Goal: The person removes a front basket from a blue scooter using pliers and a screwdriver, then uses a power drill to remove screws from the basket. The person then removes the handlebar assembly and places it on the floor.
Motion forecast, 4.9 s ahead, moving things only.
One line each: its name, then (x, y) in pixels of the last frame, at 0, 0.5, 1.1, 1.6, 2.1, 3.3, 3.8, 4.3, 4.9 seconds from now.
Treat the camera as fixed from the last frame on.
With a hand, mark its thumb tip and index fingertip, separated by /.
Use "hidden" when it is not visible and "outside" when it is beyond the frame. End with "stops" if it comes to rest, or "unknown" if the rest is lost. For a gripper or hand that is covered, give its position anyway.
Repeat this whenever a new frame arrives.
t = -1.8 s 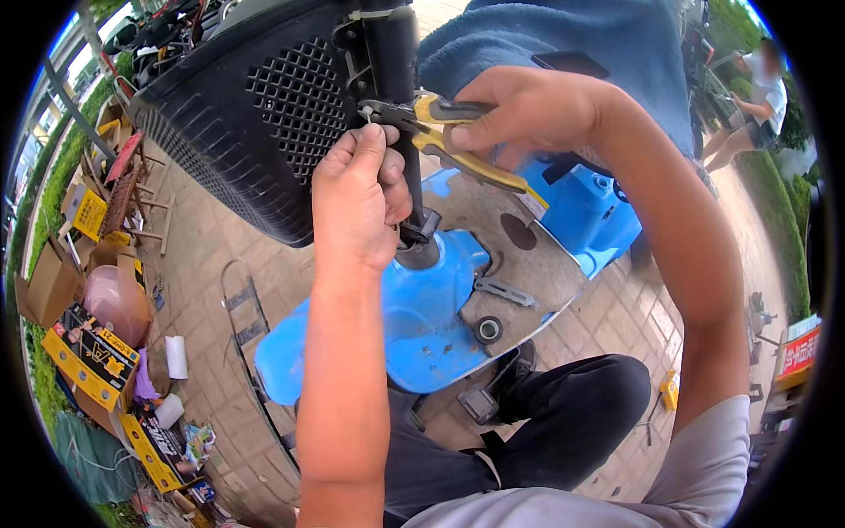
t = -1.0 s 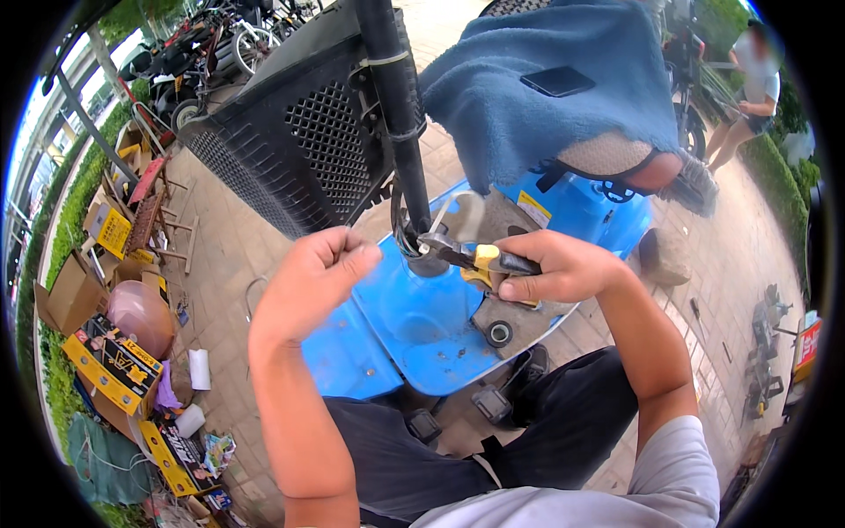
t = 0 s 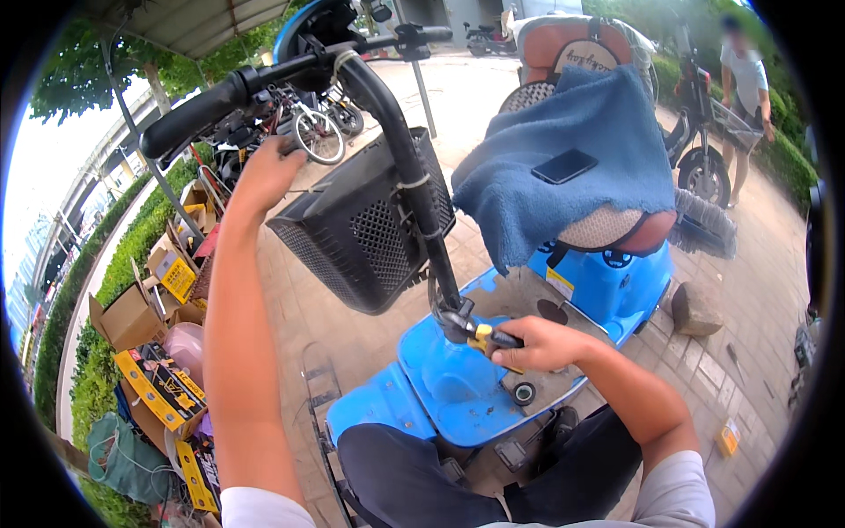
yellow-handled pliers: (483, 337) (503, 289) (438, 238) (409, 233) (430, 235) (544, 363) stops
black mesh scooter basket: (359, 231) (359, 231) (359, 231) (359, 231) (359, 231) (359, 231) (341, 252) (349, 256) (358, 246)
thin metal pick: hidden hidden hidden hidden (386, 149) (475, 296) (437, 200) (430, 205) hidden
left hand: (300, 154)/(288, 139) (392, 233)/(392, 233) (382, 202)/(368, 209) (354, 176)/(341, 178) (376, 166)/(364, 172) (483, 301)/(481, 304) (338, 211)/(323, 205) (383, 237)/(358, 256) (326, 223)/(317, 225)
right hand: (494, 361)/(496, 354) (501, 314)/(502, 316) (430, 260)/(431, 263) (397, 257)/(406, 247) (420, 257)/(418, 244) (485, 301)/(480, 286) (444, 211)/(446, 202) (435, 214)/(441, 209) (425, 175)/(429, 170)

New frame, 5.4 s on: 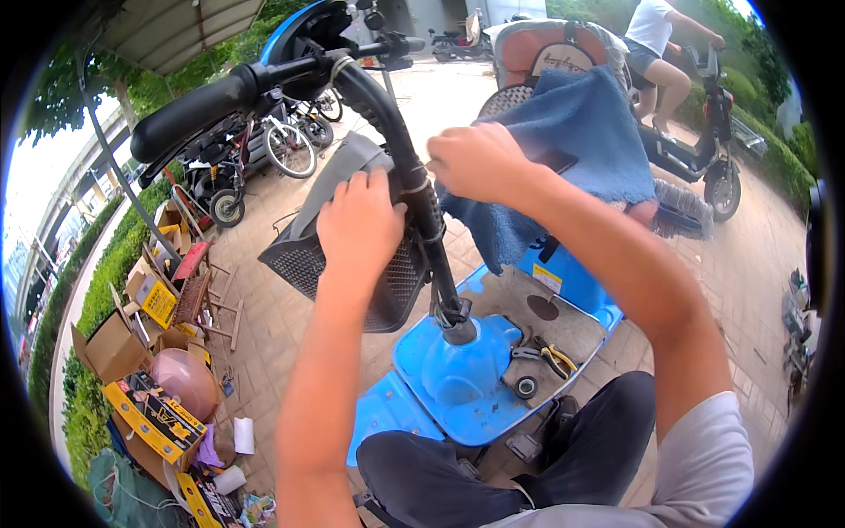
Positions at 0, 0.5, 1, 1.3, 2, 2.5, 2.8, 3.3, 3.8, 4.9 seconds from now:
thin metal pick: hidden (433, 195) (424, 201) (418, 206) (405, 215) (406, 226) (409, 224) (411, 225) (408, 231) (414, 217)
left hand: (395, 210)/(381, 186) (411, 195)/(388, 186) (411, 195)/(386, 186) (415, 193)/(383, 190) (398, 220)/(386, 181) (398, 216)/(382, 183) (401, 215)/(380, 188) (403, 213)/(378, 188) (404, 216)/(378, 188) (410, 208)/(388, 192)
right hand: (439, 170)/(443, 164) (441, 203)/(440, 201) (427, 178)/(414, 206) (425, 181)/(422, 210) (410, 226)/(405, 241) (404, 234)/(399, 234) (406, 227)/(402, 224) (415, 228)/(407, 239) (418, 232)/(404, 238) (423, 213)/(413, 231)

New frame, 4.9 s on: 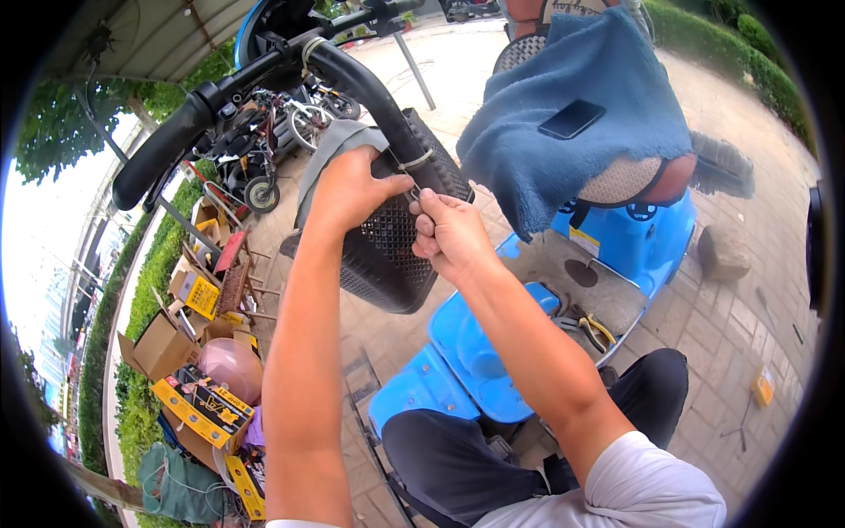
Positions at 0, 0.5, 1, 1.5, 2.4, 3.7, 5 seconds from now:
black mesh scooter basket: (385, 232) (384, 234) (383, 229) (384, 234) (402, 228) (380, 203) (403, 225)
thin metal pick: (416, 193) (417, 193) (411, 195) (418, 191) (444, 123) (453, 221) (435, 172)
left hand: (409, 184)/(388, 169) (409, 184)/(384, 170) (406, 181)/(378, 169) (409, 182)/(377, 176) (430, 177)/(394, 174) (441, 200)/(449, 199) (417, 166)/(421, 149)
right hand: (425, 188)/(416, 208) (428, 186)/(418, 210) (425, 188)/(408, 199) (429, 184)/(415, 200) (452, 144)/(436, 155) (457, 231)/(450, 239) (445, 202)/(444, 178)

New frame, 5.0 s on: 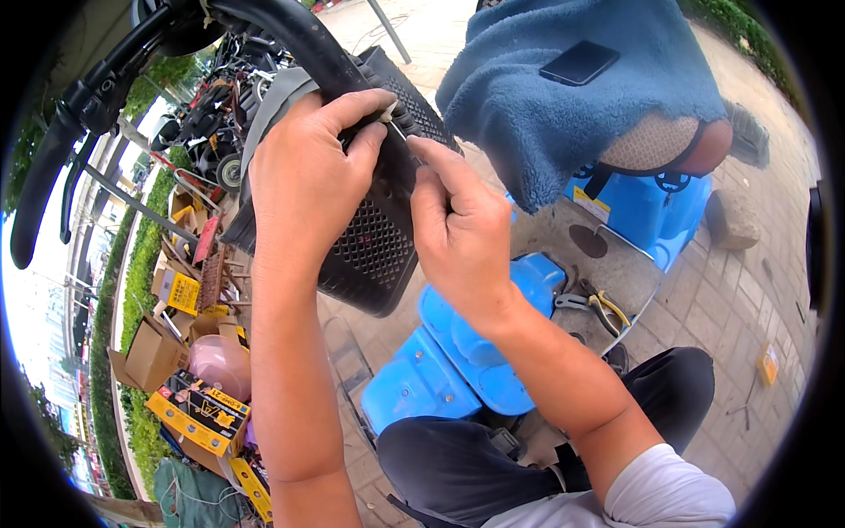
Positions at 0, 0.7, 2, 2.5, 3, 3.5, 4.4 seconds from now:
thin metal pick: (403, 136) (401, 127) (397, 136) (391, 136) (383, 142) (390, 129) (378, 134)
left hand: (375, 130)/(380, 104) (375, 127)/(373, 83) (370, 130)/(375, 106) (368, 137)/(376, 112) (370, 133)/(378, 117) (372, 131)/(375, 114) (366, 133)/(371, 116)
right hand: (421, 180)/(418, 143) (432, 161)/(419, 140) (421, 164)/(405, 144) (423, 168)/(408, 142) (393, 183)/(393, 149) (432, 158)/(411, 131) (409, 176)/(394, 141)

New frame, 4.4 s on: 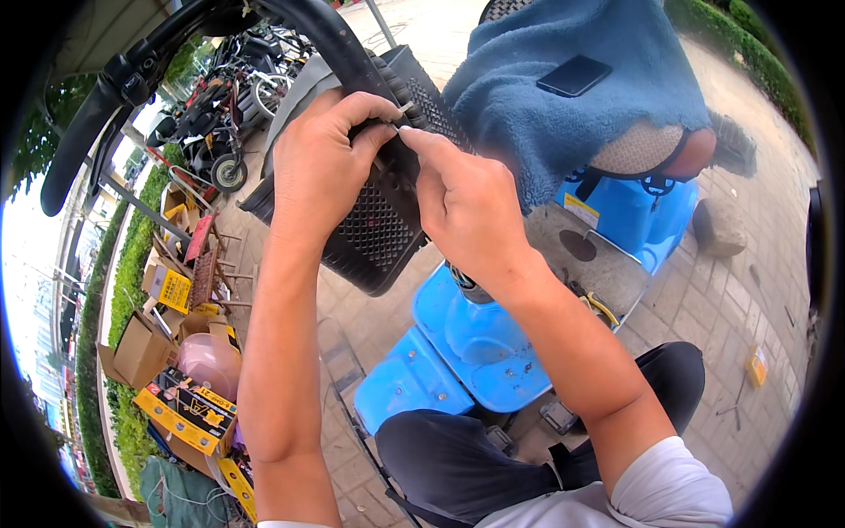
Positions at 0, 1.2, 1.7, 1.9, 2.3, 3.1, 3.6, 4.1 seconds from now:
black mesh scooter basket: (367, 205) (354, 187) (360, 196) (371, 189) (359, 246) (340, 224) (345, 213) (357, 290)
thin metal pick: (397, 129) (585, 155) (522, 216) hidden hidden hidden hidden hidden
black scooter handlebar assembly: (264, 7) (264, 7) (252, 4) outside (246, 2) outside (260, 0) outside
left hand: (384, 129)/(389, 114) (244, 139)/(239, 130) (304, 184)/(284, 156) (320, 167)/(299, 144) (334, 192)/(308, 170) (321, 184)/(300, 167) (306, 186)/(292, 175) (258, 366)/(282, 352)
right hand: (423, 169)/(411, 136) (600, 188)/(591, 156) (529, 225)/(527, 217) (556, 265)/(563, 251) (358, 156)/(392, 98) (388, 114)/(399, 101) (485, 189)/(483, 168) (552, 170)/(538, 149)

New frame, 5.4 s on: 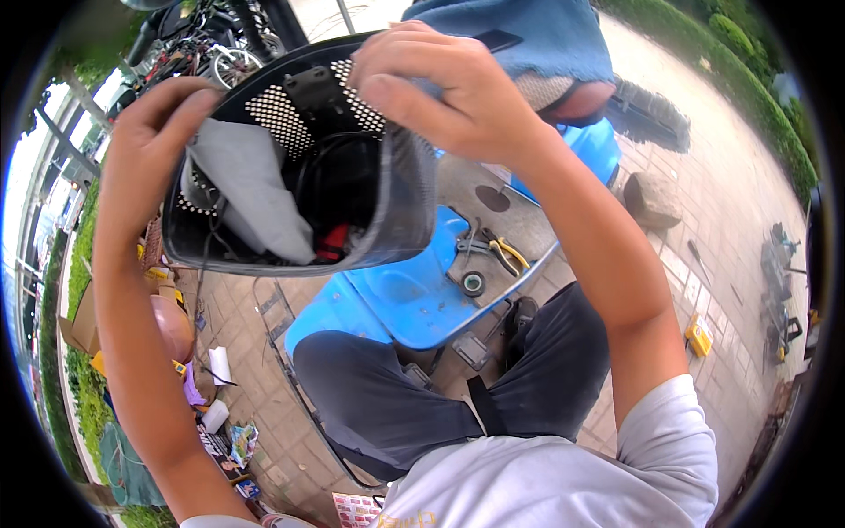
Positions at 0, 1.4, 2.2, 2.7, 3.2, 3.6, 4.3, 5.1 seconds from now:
black mesh scooter basket: (301, 165) (468, 170) (468, 170) hidden hidden hidden hidden hidden
left hand: (203, 100)/(209, 98) (462, 387)/(462, 378) (571, 345)/(559, 356) (708, 239)/(694, 243) (794, 313)/(788, 315) unknown
right hand: (366, 101)/(369, 91) (492, 382)/(488, 371) (632, 371)/(631, 369) (695, 527)/outside unknown

